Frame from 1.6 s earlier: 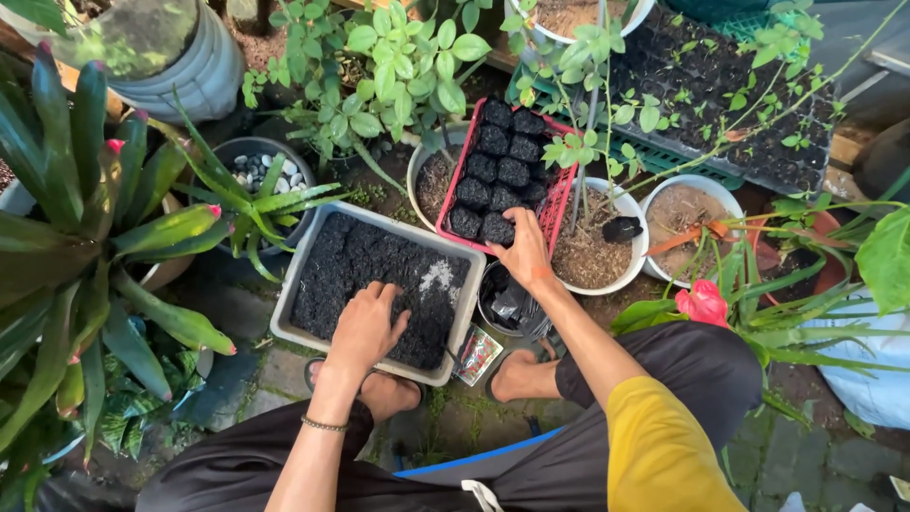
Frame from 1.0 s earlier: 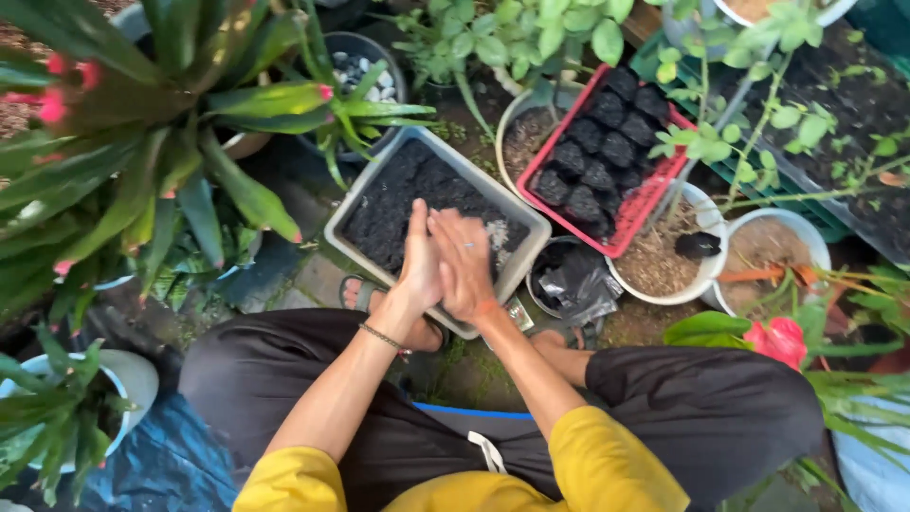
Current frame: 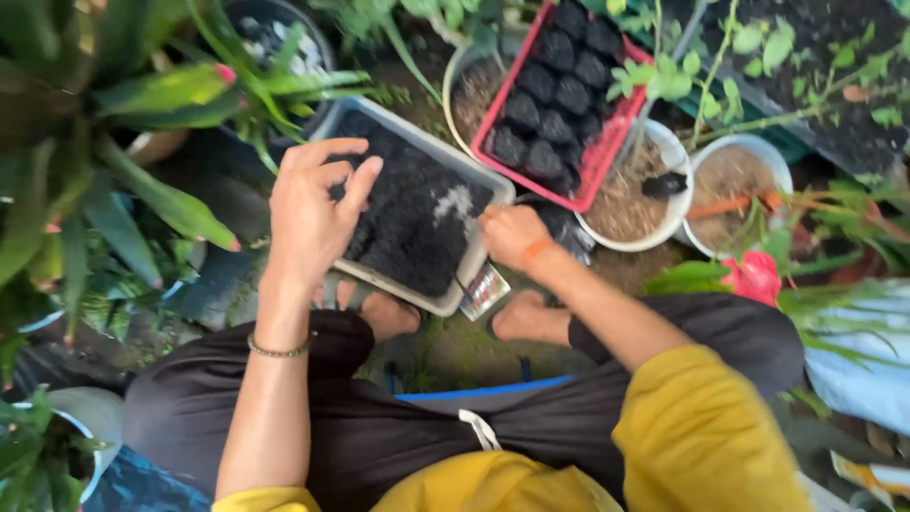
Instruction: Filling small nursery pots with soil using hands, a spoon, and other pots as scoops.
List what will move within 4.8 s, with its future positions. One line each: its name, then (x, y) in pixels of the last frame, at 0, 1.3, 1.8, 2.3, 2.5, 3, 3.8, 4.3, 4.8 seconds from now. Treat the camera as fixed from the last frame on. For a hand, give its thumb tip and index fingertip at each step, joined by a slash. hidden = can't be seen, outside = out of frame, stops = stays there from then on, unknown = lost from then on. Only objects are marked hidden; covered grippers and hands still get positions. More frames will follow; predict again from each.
small black plastic nursery bag: hidden (457, 230) (453, 197) (456, 213) (462, 209) (466, 209) (468, 194) (452, 185) (465, 203)
left hand: (379, 166)/(356, 214) (457, 247)/(453, 224) (439, 194)/(433, 197) (454, 223)/(450, 196) (453, 209)/(432, 179) (472, 215)/(464, 211) (457, 213)/(451, 209) (424, 208)/(413, 196) (454, 218)/(444, 207)
right hand: (480, 237)/(489, 233) (472, 242)/(473, 229) (457, 228)/(468, 194) (478, 219)/(470, 210) (480, 211)/(477, 199) (467, 222)/(474, 210) (473, 212)/(467, 197) (487, 203)/(479, 187) (487, 209)/(490, 195)

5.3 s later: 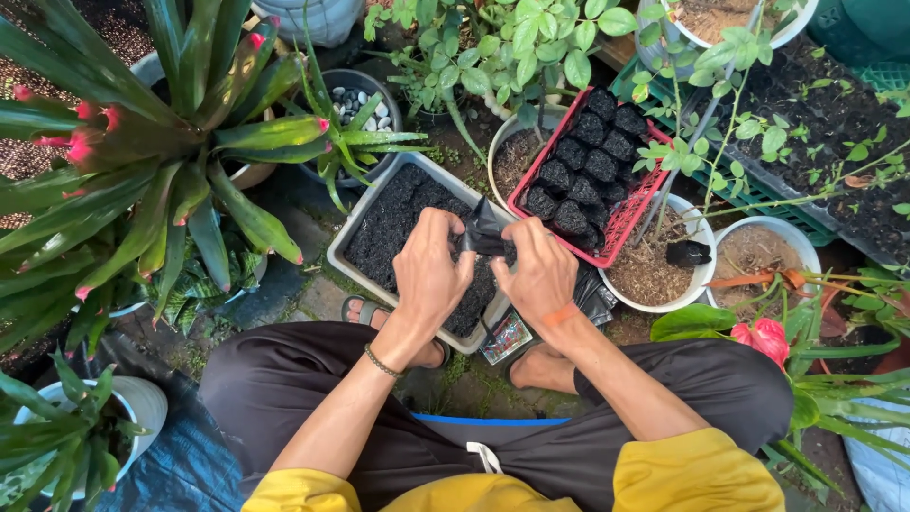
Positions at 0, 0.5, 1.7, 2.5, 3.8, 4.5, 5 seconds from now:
right hand: (503, 259)/(506, 238) (514, 247)/(521, 232) (517, 243)/(520, 256) (512, 250)/(515, 261) (516, 244)/(525, 238) (524, 234)/(519, 222) (505, 238)/(493, 227)

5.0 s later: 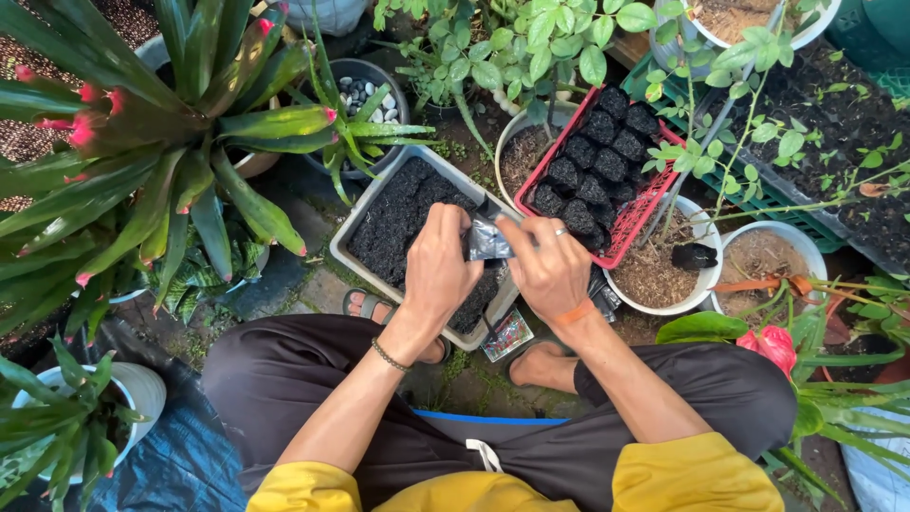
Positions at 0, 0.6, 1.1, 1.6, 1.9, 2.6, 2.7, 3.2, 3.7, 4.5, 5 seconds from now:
small black plastic nursery bag: (489, 239) (499, 244) (505, 242) (526, 276) (532, 263) (526, 251) (523, 254) stops
left hand: (468, 243)/(465, 228) (473, 245)/(474, 241) (472, 242)/(478, 239) (488, 256)/(497, 246) (491, 255)/(492, 252) (490, 252)/(481, 253) (488, 252)/(479, 255) (482, 259)/(471, 258) (487, 265)/(471, 261) (484, 253)/(486, 248) (481, 254)/(485, 252)
right hand: (515, 236)/(503, 225) (525, 239)/(523, 242) (532, 240)/(531, 244) (538, 250)/(544, 254) (542, 247)/(549, 242) (512, 273)/(504, 253) (510, 277)/(501, 258) (503, 277)/(499, 262) (508, 281)/(498, 270) (504, 282)/(498, 267) (510, 286)/(500, 270)

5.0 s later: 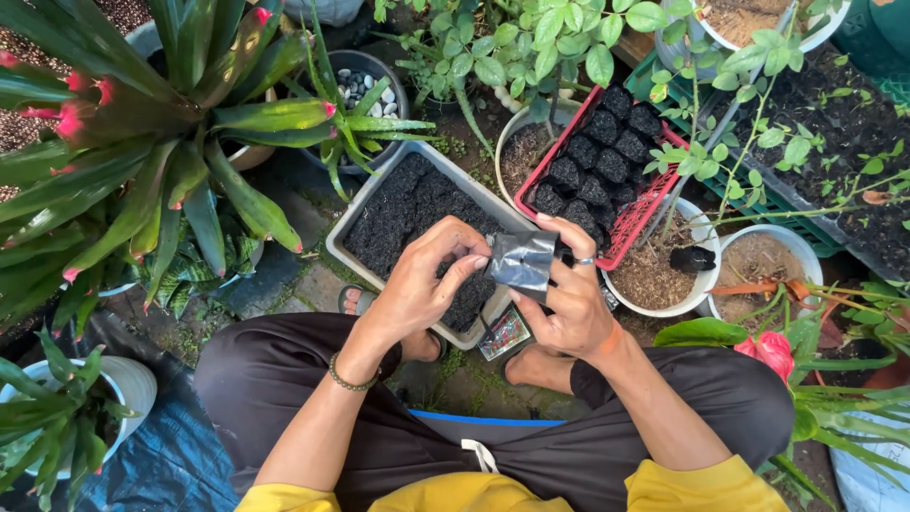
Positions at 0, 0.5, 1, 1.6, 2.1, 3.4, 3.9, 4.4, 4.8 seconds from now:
small black plastic nursery bag: (520, 262) (513, 265) (489, 276) (491, 260) (413, 243) (346, 230) (357, 235) (364, 229) (343, 250)
metal spoon: hidden hidden hidden hidden hidden (456, 275) (477, 237) (464, 261) (471, 278)
left hand: (484, 258)/(487, 256) (474, 276)/(487, 225) (490, 302)/(502, 235) (498, 284)/(508, 228) (451, 266)/(439, 191) (386, 238)/(366, 182) (387, 243)/(377, 196) (389, 235)/(382, 191) (361, 275)/(364, 219)
right hand: (513, 290)/(502, 275) (504, 297)/(488, 273) (483, 320)/(494, 303) (484, 314)/(488, 274) (481, 343)/(477, 320) (460, 254)/(447, 255) (487, 211)/(477, 207) (482, 258)/(462, 256) (481, 270)/(474, 283)

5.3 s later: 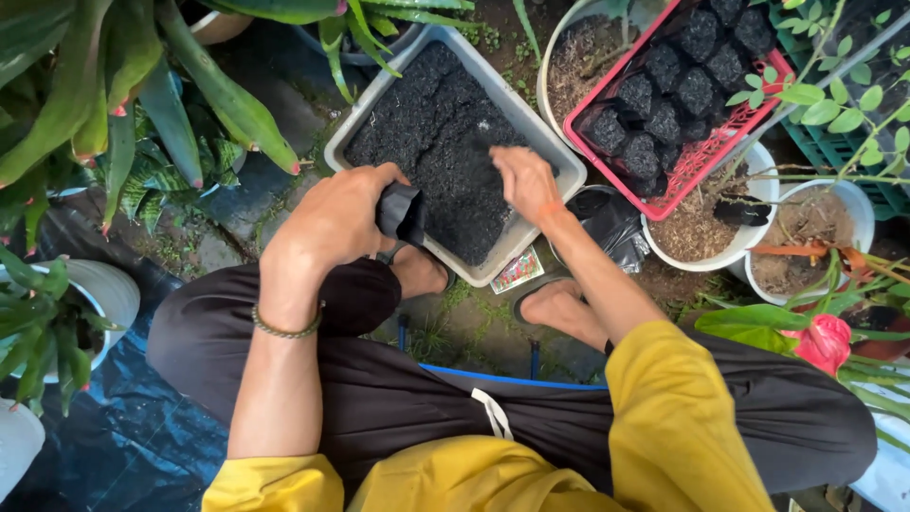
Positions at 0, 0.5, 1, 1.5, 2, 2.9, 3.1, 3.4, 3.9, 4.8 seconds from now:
small black plastic nursery bag: (401, 213) (401, 203) (397, 192) (404, 192) (419, 196) (422, 197) (429, 199) (445, 192) (461, 149) (538, 204)
metal spoon: (492, 149) (489, 209) (457, 226) (440, 230) (514, 161) (510, 166) (483, 202) (498, 189) (590, 200) (676, 240)
left hand: (387, 246)/(401, 188) (381, 237)/(387, 178) (375, 231)/(381, 169) (383, 230)/(389, 168) (392, 229)/(401, 173) (393, 224)/(408, 171) (408, 232)/(424, 169) (449, 233)/(457, 150) (486, 190)/(476, 105) (544, 242)/(561, 166)
right hand: (496, 160)/(489, 155) (507, 213)/(493, 202) (475, 234)/(460, 223) (458, 258)/(447, 249) (518, 163)/(520, 169) (516, 151)/(507, 148) (498, 192)/(486, 195) (508, 180)/(498, 184) (642, 194)/(616, 188) (759, 243)/(715, 238)

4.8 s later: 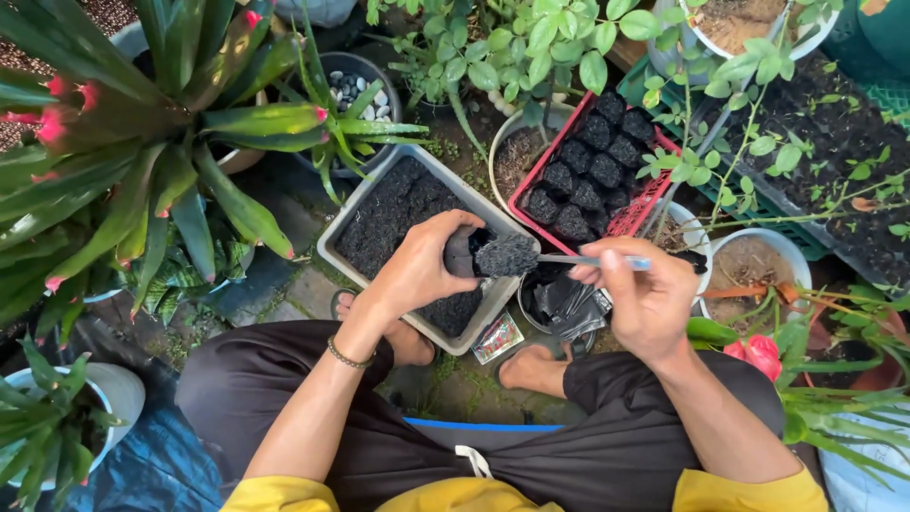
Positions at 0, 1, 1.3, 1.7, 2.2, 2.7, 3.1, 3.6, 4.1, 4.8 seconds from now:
metal spoon: (555, 259) (496, 285) (505, 274) (503, 275) (507, 272) (504, 281) (497, 287) (501, 277) (507, 291) (503, 285)
right hand: (606, 252)/(582, 255) (514, 330)/(506, 318) (528, 316)/(517, 309) (525, 322)/(514, 308) (530, 318)/(517, 306) (525, 330)/(513, 314) (509, 334)/(498, 317) (521, 322)/(508, 304) (532, 323)/(520, 317) (530, 329)/(522, 323)

